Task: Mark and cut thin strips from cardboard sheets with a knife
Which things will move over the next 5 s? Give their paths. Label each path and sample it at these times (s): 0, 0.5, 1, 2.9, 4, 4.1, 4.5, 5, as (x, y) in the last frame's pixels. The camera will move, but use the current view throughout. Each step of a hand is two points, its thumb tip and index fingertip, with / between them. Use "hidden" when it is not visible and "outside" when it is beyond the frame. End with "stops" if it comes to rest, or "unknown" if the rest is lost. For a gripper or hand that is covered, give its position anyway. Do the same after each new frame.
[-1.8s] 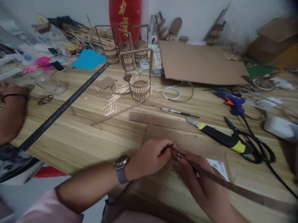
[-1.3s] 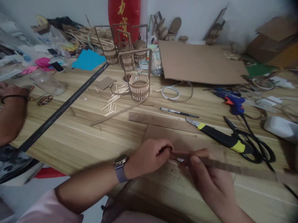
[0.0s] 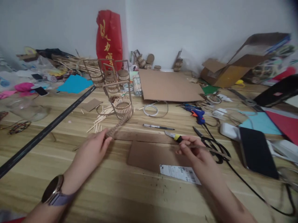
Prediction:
thin corrugated cardboard strip: (113, 129) (110, 136) stops
thin cardboard backing paper strip: (207, 149) (227, 139) (201, 131) hidden hidden hidden hidden hidden
rectangular cardboard sheet with shipping label: (161, 159) (161, 159) (161, 159) (161, 159) (165, 146) (160, 152) (150, 153) (157, 182)
yellow and black utility knife: (183, 139) (183, 139) (183, 139) (183, 139) (183, 139) (183, 139) (193, 148) (188, 131)
left hand: (109, 137)/(110, 133) (137, 156)/(139, 149) (138, 156)/(141, 148) (139, 167)/(141, 149) (137, 155)/(143, 143) (142, 158)/(145, 145) (127, 143)/(133, 141) (145, 187)/(148, 163)
right hand: (179, 141)/(181, 140) (182, 155)/(183, 156) (200, 132)/(193, 131) (267, 167)/(256, 156) (170, 170)/(159, 167) (158, 180)/(152, 189) (185, 149)/(185, 144) (190, 134)/(187, 129)

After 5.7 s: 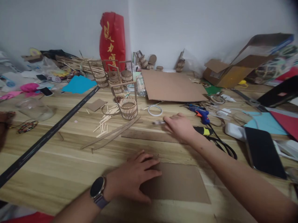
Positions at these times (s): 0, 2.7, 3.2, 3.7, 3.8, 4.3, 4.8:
long narrow cardboard piece: (154, 136) (154, 136) (154, 136) (154, 136) (173, 151) (167, 152) (166, 150)
black and clear pen: (164, 123) hidden hidden (211, 164) (201, 165) (203, 161) (201, 161)
left hand: (153, 205)/(161, 174) (147, 163)/(147, 140) (148, 161)/(147, 140) (149, 165)/(147, 143) (148, 167)/(147, 144) (136, 164)/(140, 149) (136, 156)/(140, 145)

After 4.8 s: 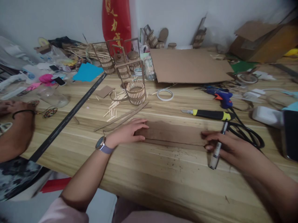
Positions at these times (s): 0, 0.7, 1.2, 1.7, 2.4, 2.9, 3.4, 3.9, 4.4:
black and clear pen: (219, 145) (223, 145) (222, 145) (223, 145) (223, 145) (226, 146) stops
left hand: (145, 139)/(149, 130) (142, 141)/(148, 129) (142, 140)/(148, 129) (141, 142)/(146, 132) (140, 142)/(145, 133) (140, 141)/(146, 132) (141, 141)/(146, 132) (141, 141)/(148, 131) (141, 136)/(145, 138)
right hand: (208, 146)/(205, 143) (212, 147)/(207, 143) (211, 146)/(206, 142) (211, 146)/(206, 141) (211, 147)/(206, 141) (217, 148)/(212, 147) (216, 149)/(211, 145) (217, 148)/(209, 144) (216, 147)/(209, 143)

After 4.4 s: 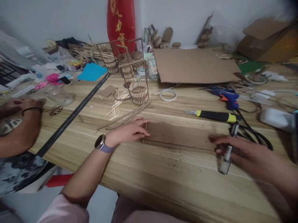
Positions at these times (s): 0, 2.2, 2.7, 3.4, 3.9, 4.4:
long narrow cardboard piece: (180, 137) (187, 140) stops
black and clear pen: (230, 148) hidden hidden (221, 150) (219, 151) (224, 152)
left hand: (143, 135)/(147, 138) (170, 144)/(180, 142) (170, 144)/(180, 142) (171, 144)/(181, 143) (170, 144)/(181, 143) (170, 138)/(182, 142)

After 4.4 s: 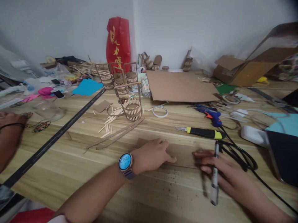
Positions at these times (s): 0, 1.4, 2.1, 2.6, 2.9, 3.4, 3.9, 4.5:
black and clear pen: (216, 172) (210, 170) (227, 174) (263, 180) (270, 184) (220, 190) (224, 183) (259, 206)
left hand: (163, 157)/(175, 161) (165, 158)/(177, 162) (164, 156)/(180, 162) (162, 155)/(182, 163) (162, 155)/(181, 162) (165, 157)/(179, 162) (164, 156)/(179, 162) (164, 156)/(181, 162)
right hand: (205, 168)/(201, 167) (181, 165)/(184, 170) (193, 168)/(196, 171) (217, 170)/(224, 176) (223, 171)/(230, 177) (186, 176)/(183, 177) (190, 171)/(189, 175) (224, 175)/(214, 168)

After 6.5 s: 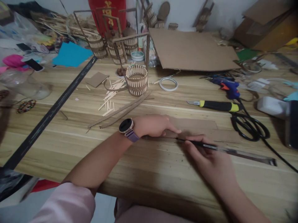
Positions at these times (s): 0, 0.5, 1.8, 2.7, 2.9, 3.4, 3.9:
black and clear pen: (223, 150) (243, 158) (263, 156) (225, 146) (200, 153) (189, 152) (194, 154)
left hand: (163, 131)/(179, 133) (163, 131)/(179, 133) (163, 132)/(179, 133) (150, 133)/(165, 133) (150, 136)/(165, 133) (150, 135)/(165, 134) (149, 130)/(163, 134)
right hand: (185, 141)/(184, 142) (203, 145)/(204, 147) (222, 143)/(220, 140) (189, 131)/(187, 129) (180, 136)/(178, 129) (175, 137)/(173, 133) (179, 136)/(174, 129)

